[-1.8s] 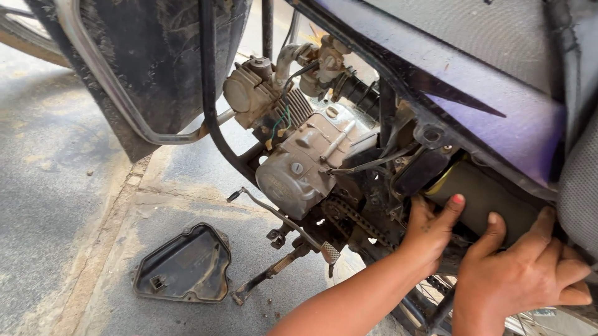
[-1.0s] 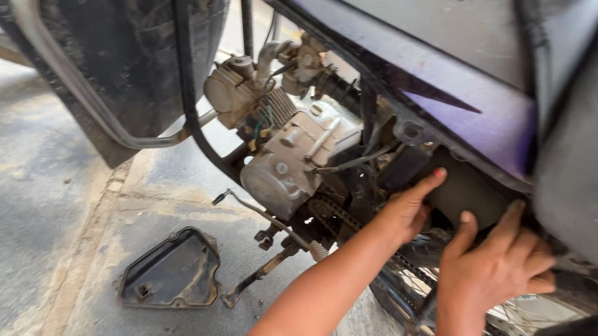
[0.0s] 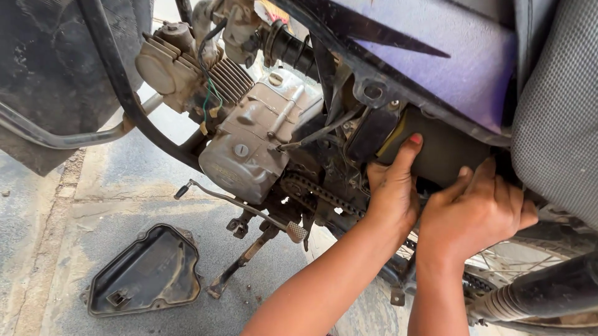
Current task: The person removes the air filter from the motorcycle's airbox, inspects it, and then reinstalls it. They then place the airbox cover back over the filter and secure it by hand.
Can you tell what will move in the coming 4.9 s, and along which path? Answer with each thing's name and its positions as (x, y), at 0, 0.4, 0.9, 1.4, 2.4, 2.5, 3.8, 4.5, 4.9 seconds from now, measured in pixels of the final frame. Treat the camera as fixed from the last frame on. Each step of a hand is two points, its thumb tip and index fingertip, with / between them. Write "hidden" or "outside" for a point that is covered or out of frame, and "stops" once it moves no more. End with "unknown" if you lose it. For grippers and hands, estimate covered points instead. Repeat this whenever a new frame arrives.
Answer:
left hand: (419, 140)/(416, 130) (422, 137)/(423, 130) (424, 131)/(424, 126) (423, 132)/(425, 137) (411, 133)/(417, 133) (411, 133)/(418, 133) (406, 134)/(414, 134) (420, 145)/(410, 128) (450, 198)/(465, 164)
right hand: (465, 184)/(482, 169) (472, 184)/(495, 166) (481, 173)/(481, 169) (470, 184)/(495, 165) (480, 193)/(505, 164) (486, 190)/(505, 171) (464, 194)/(496, 168) (453, 202)/(492, 171) (459, 202)/(493, 168)

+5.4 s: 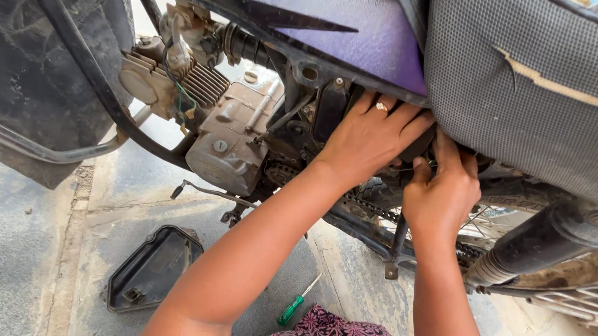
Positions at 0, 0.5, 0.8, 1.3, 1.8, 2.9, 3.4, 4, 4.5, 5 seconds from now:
left hand: (395, 156)/(430, 108) (404, 135)/(436, 117) (407, 134)/(437, 120) (405, 133)/(437, 114) (406, 138)/(435, 112) (405, 135)/(428, 106) (395, 161)/(425, 108) (403, 164)/(434, 113) (403, 160)/(434, 113) (393, 137)/(424, 111)
right hand: (423, 165)/(442, 126) (414, 171)/(436, 135) (413, 166)/(434, 139) (408, 162)/(430, 152) (426, 151)/(448, 142) (429, 151)/(452, 147) (435, 135)/(447, 137) (431, 156)/(462, 145) (411, 158)/(443, 149) (431, 161)/(449, 145)

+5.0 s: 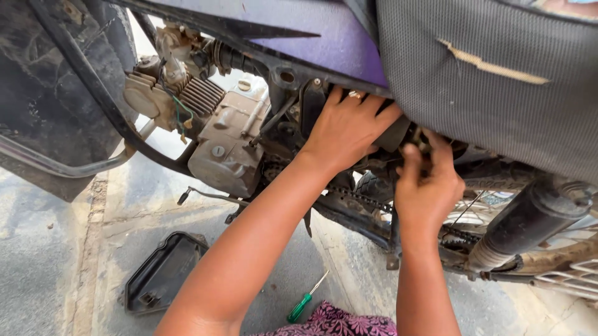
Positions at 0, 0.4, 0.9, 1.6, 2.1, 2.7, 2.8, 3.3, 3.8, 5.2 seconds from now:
left hand: (375, 127)/(401, 99) (378, 140)/(405, 102) (381, 150)/(408, 102) (382, 153)/(402, 110) (387, 133)/(407, 108) (389, 127)/(409, 106) (389, 126)/(408, 106) (387, 130)/(402, 106) (384, 128)/(398, 108) (386, 139)/(396, 108)
right hand: (410, 147)/(427, 130) (402, 138)/(418, 122) (393, 146)/(412, 124) (396, 146)/(402, 139) (395, 145)/(402, 139) (385, 150)/(405, 142) (392, 149)/(405, 137) (395, 149)/(411, 134) (395, 152)/(410, 148) (400, 150)/(417, 146)

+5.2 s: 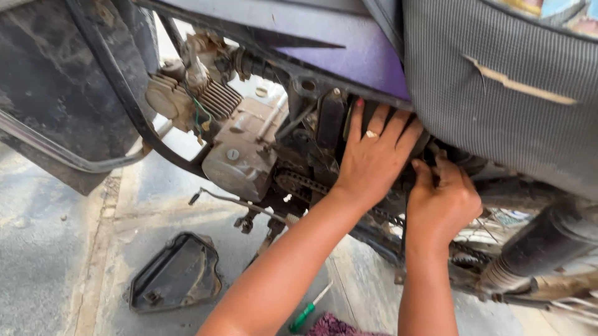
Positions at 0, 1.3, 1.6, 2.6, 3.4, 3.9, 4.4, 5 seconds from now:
left hand: (407, 151)/(418, 121) (406, 161)/(424, 115) (407, 156)/(426, 121) (360, 220)/(366, 187) (263, 274)/(267, 263) (260, 280)/(263, 269) (261, 287)/(262, 274) (259, 285)/(262, 272)
right hand: (420, 162)/(438, 158) (419, 172)/(438, 162) (423, 170)/(437, 163) (428, 188)/(443, 180) (429, 180)/(434, 177) (430, 175)/(439, 167) (434, 168)/(446, 161) (427, 188)/(438, 182)

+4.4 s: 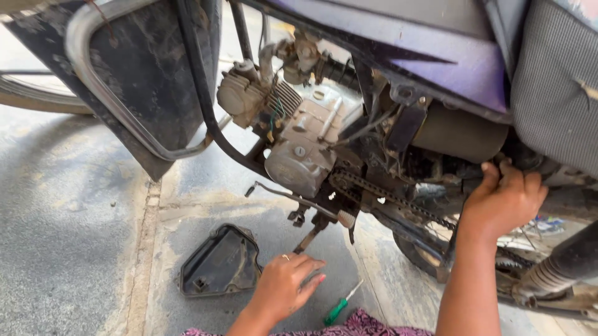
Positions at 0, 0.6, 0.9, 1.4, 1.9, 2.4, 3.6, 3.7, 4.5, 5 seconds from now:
black plastic airbox cover: (221, 263) (221, 263) (221, 263) (222, 258) (260, 270) (443, 207) (470, 158) (466, 156) (439, 153) (443, 161)
left hand: (322, 278)/(321, 267) (318, 277)/(319, 265) (210, 220)/(206, 212) (168, 213)/(169, 204) (222, 216)/(221, 206) (371, 233)/(365, 212) (433, 172)/(394, 118) (440, 173)/(392, 115) (429, 158)/(382, 118) (431, 163)/(385, 127)
right hand: (487, 177)/(500, 171) (485, 194)/(498, 189) (338, 267)/(335, 262) (253, 279)/(250, 272) (303, 255)/(298, 240) (487, 233)/(474, 223) (421, 202)/(413, 201) (418, 200)/(411, 199) (470, 188)/(512, 176) (469, 195)/(516, 184)

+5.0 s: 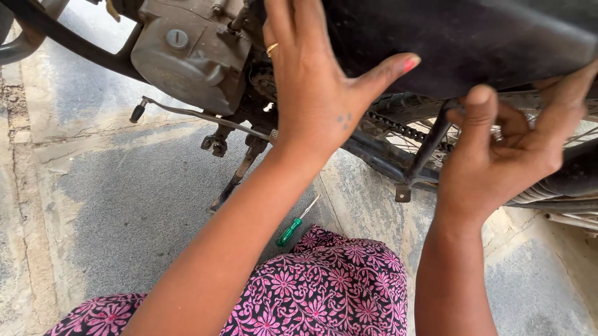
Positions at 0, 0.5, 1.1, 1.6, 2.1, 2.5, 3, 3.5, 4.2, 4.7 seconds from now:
black plastic airbox cover: (448, 39) (452, 33) (452, 25) (456, 19) (455, 16) (459, 6) (466, 6) (457, 8) (459, 8) (464, 14)
left hand: (414, 57)/outside (418, 49)/outside (422, 51)/outside (428, 49)/outside (426, 48)/outside (432, 51)/outside (430, 49)/outside (431, 59)/outside (446, 47)/outside (440, 57)/outside
right hand: (480, 114)/(581, 83) (492, 107)/(569, 70) (507, 83)/(546, 63) (505, 89)/(581, 58) (516, 94)/(580, 67) (553, 67)/(571, 38) (542, 74)/(589, 40) (538, 75)/(578, 47) (538, 70)/(570, 50) (536, 68)/(597, 39)

